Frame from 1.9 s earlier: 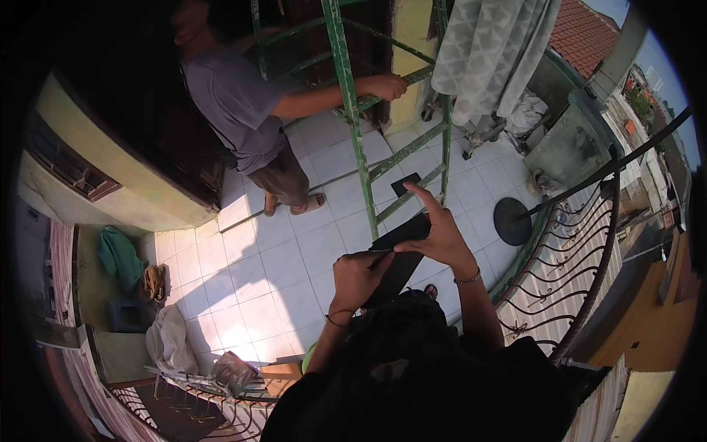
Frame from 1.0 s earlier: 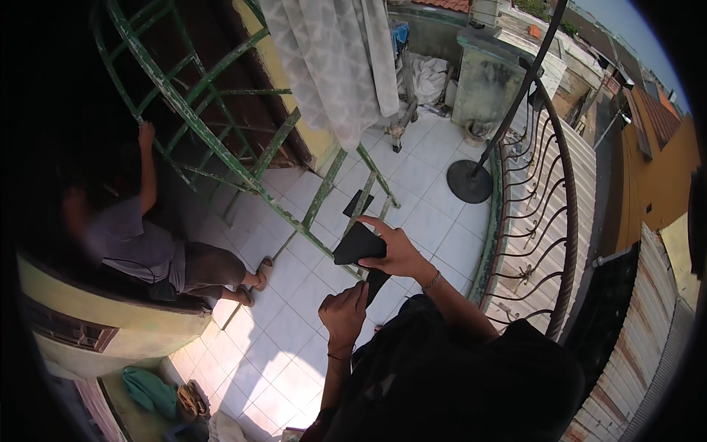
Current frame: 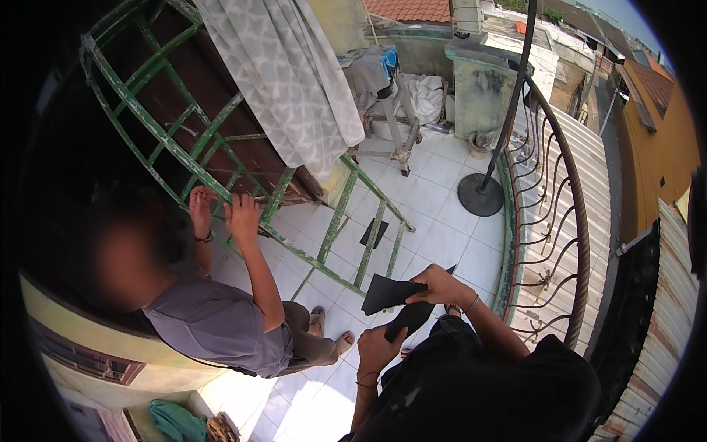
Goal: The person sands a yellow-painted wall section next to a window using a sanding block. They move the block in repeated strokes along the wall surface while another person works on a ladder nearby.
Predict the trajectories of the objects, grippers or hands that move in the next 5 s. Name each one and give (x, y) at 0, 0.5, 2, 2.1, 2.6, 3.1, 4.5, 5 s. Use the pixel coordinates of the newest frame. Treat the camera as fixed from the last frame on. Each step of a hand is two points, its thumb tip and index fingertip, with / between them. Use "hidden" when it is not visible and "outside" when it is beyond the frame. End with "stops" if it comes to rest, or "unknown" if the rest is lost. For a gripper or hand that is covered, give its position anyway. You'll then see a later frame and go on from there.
small torn sandpaper piece: (389, 293) (390, 288) (377, 293) (383, 285) (428, 241) (455, 182) (487, 142) (460, 181)
larger folded sandpaper sheet: (410, 319) (407, 321) (413, 334) (416, 331) (447, 278) (444, 255) (409, 260) (439, 235)
left hand: (403, 327)/(395, 326) (408, 329)/(405, 323) (418, 318)/(414, 297) (427, 314)/(417, 290) (445, 288)/(440, 279) (469, 220)/(464, 221) (426, 219)/(418, 221) (426, 208)/(419, 212)
right hand: (408, 304)/(415, 293) (407, 301)/(411, 293) (397, 304)/(413, 293) (400, 296)/(416, 287) (440, 265)/(441, 261) (463, 205)/(464, 204) (488, 161)/(484, 156) (471, 221)/(461, 194)

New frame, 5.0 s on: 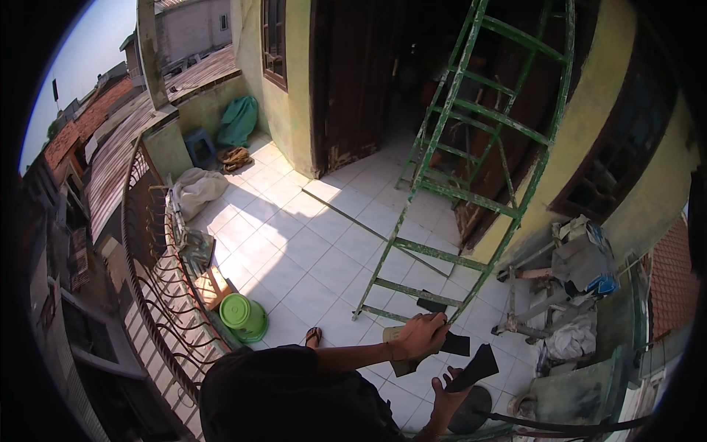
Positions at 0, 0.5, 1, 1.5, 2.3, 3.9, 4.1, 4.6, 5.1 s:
small torn sandpaper piece: (475, 368) (465, 367) (477, 371) (480, 365) (398, 282) (267, 166) (247, 152) (235, 140) (280, 131)
larger folded sandpaper sheet: (418, 345) (420, 358) (427, 356) (433, 343) (334, 282) (239, 171) (240, 176) (227, 153) (262, 138)
left hand: (446, 330)/(442, 323) (441, 341)/(434, 329) (436, 357)/(438, 342) (429, 341)/(434, 324) (335, 278)/(329, 272) (225, 182)/(226, 182) (228, 180)/(229, 179) (226, 155)/(226, 154) (267, 106)/(276, 99)
right hand: (432, 381)/(461, 370) (427, 370)/(446, 366) (440, 371)/(456, 368) (448, 368)/(458, 363) (366, 302)/(380, 289) (250, 180)/(259, 174) (241, 162)/(247, 152) (231, 150)/(237, 140) (267, 139)/(273, 138)

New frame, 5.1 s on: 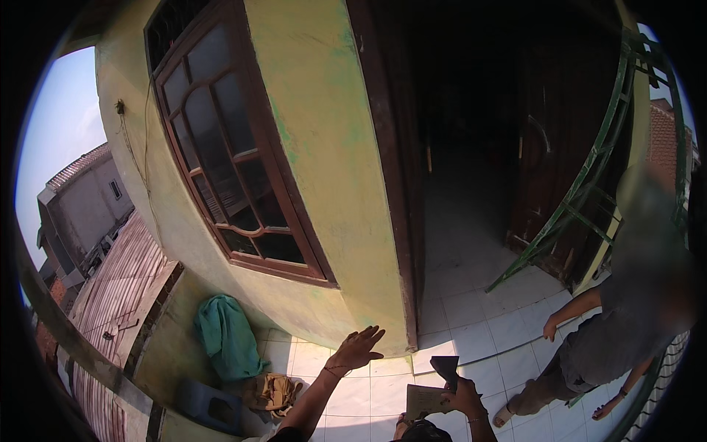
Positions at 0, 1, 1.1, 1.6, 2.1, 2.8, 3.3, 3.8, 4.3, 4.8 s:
small torn sandpaper piece: (446, 370) (456, 385) (449, 385) (428, 398) (443, 411) (437, 413) (451, 436) outside outside outside
larger folded sandpaper sheet: (425, 401) (417, 380) (411, 379) (386, 377) (387, 415) (400, 429) outside outside outside outside
right hand: (442, 398)/(449, 388) (427, 394)/(452, 391) (418, 392)/(444, 390) (392, 396)/(403, 398) (408, 426)/(419, 422) (408, 429)/(419, 426) outside outside outside outside

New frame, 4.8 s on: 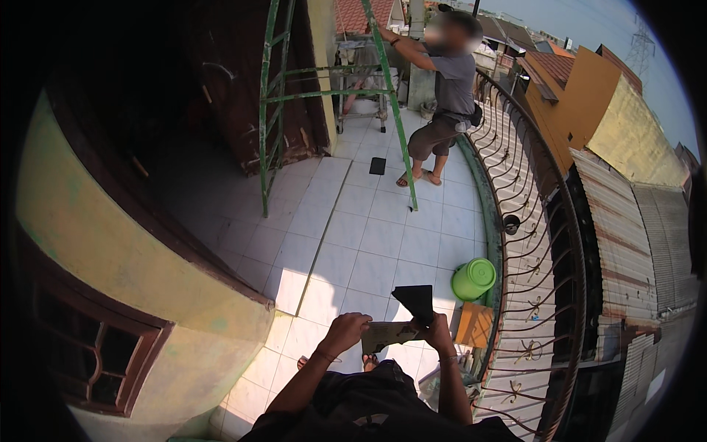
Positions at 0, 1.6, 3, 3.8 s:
small torn sandpaper piece: (415, 302) (163, 252) hidden (45, 198)
larger folded sandpaper sheet: (389, 335) (154, 265) hidden hidden
left hand: (367, 327)/(369, 321) (154, 256)/(147, 245) unknown
right hand: (412, 325)/(414, 321) (178, 254)/(154, 242) unknown

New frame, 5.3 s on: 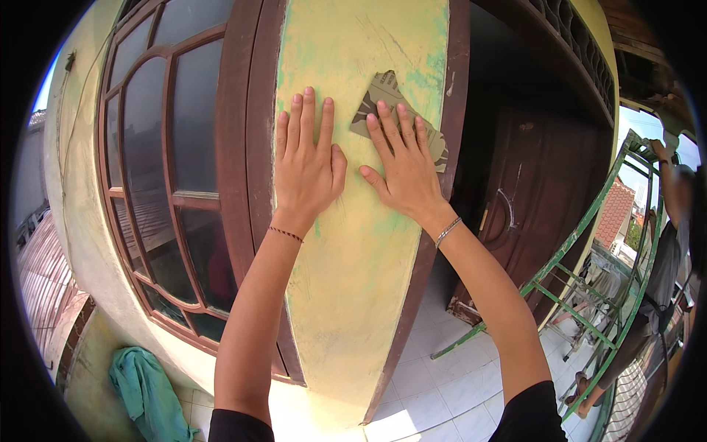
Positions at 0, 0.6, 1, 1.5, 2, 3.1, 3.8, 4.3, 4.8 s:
small torn sandpaper piece: (395, 122) (415, 88) (407, 140) (399, 125) (396, 126) (391, 123) (382, 123) (367, 126) (355, 125)
left hand: (330, 145)/(326, 99) (331, 147)/(329, 100) (327, 148)/(326, 101) (311, 145)/(318, 101) (316, 142)/(328, 99) (315, 136)/(329, 97) (322, 132)/(334, 104) (319, 137)/(322, 103) unknown
right hand: (366, 156)/(366, 113) (420, 125)/(400, 91) (409, 155)/(383, 127) (367, 148)/(363, 116) (359, 143)/(363, 112) (355, 138)/(359, 107) (352, 142)/(345, 123) (355, 149)/(337, 125) (374, 154)/(350, 129)

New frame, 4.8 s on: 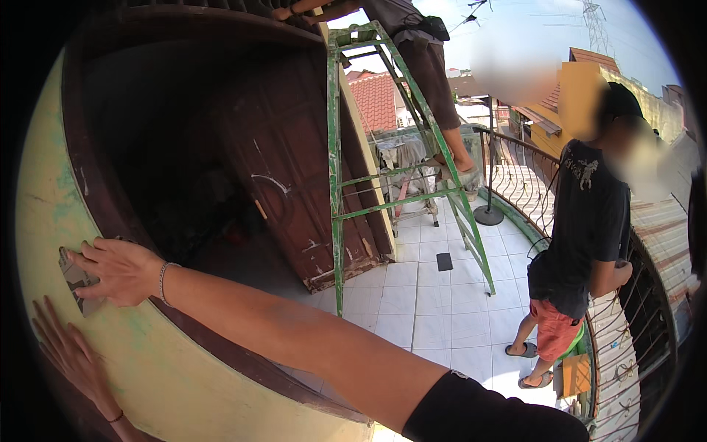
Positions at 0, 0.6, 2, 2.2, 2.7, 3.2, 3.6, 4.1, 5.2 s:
small torn sandpaper piece: (84, 278) (108, 271) (95, 250) (80, 220) (103, 260) (99, 251) (96, 214) (101, 249) (80, 255)
right hand: (110, 284)/(86, 284) (120, 290)/(90, 291) (102, 257)/(72, 254) (93, 246)/(63, 239) (109, 272)/(80, 268) (108, 260)/(79, 260) (106, 245)/(74, 245) (113, 259)/(84, 264) (92, 264)/(66, 282)

